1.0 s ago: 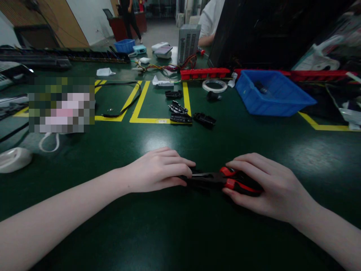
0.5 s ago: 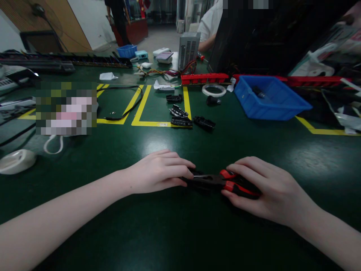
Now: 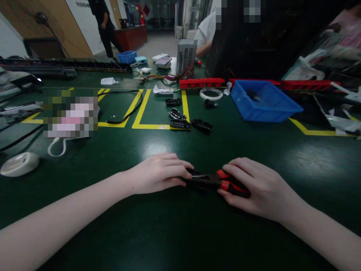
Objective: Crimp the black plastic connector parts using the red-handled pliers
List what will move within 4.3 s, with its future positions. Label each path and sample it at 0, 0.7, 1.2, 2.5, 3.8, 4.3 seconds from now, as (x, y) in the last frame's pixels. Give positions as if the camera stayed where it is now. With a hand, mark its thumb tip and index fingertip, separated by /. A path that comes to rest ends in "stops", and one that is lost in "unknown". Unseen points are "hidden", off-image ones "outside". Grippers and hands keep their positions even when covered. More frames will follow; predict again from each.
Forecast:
red-handled pliers: (221, 182) (225, 173) (223, 177) stops
black plastic connector part: (183, 178) (176, 177) (175, 174) stops
right hand: (222, 185)/(223, 171) (226, 178)/(226, 157) (224, 182)/(221, 161) (221, 185)/(221, 167) (225, 180)/(224, 162) (224, 181)/(224, 165)

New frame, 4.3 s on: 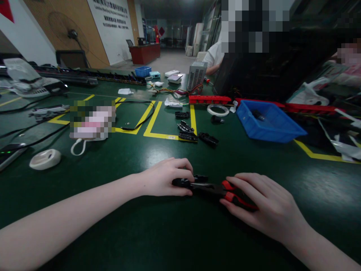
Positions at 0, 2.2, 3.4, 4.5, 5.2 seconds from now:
red-handled pliers: (226, 192) (234, 189) (224, 192) (224, 190) (225, 186)
left hand: (191, 194)/(192, 185) (212, 247)/(214, 219) (188, 199)/(192, 186) (190, 195)/(192, 184) (190, 191)/(191, 184)
right hand: (228, 196)/(229, 180) (234, 189)/(232, 171) (227, 197)/(225, 180) (225, 194)/(225, 180) (225, 190)/(226, 175)

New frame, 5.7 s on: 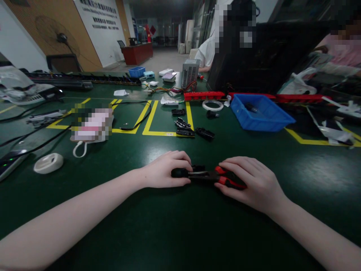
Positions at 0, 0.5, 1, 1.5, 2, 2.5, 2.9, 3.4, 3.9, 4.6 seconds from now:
left hand: (189, 182)/(191, 175) (188, 180)/(192, 175) (190, 174)/(191, 176) (190, 173)/(190, 177) (190, 172)/(190, 176) (190, 172)/(190, 175) (190, 170)/(188, 177) (189, 170)/(191, 176) (188, 172)/(190, 175) (189, 187)/(190, 177)

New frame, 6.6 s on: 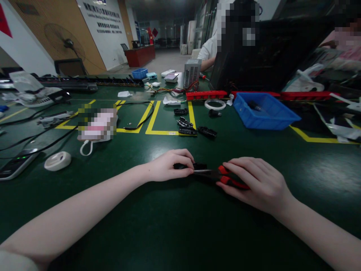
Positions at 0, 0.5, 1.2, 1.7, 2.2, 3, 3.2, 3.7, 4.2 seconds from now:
right hand: (223, 179)/(224, 167) (224, 178)/(223, 165) (223, 181)/(222, 153) (226, 178)/(226, 158) stops

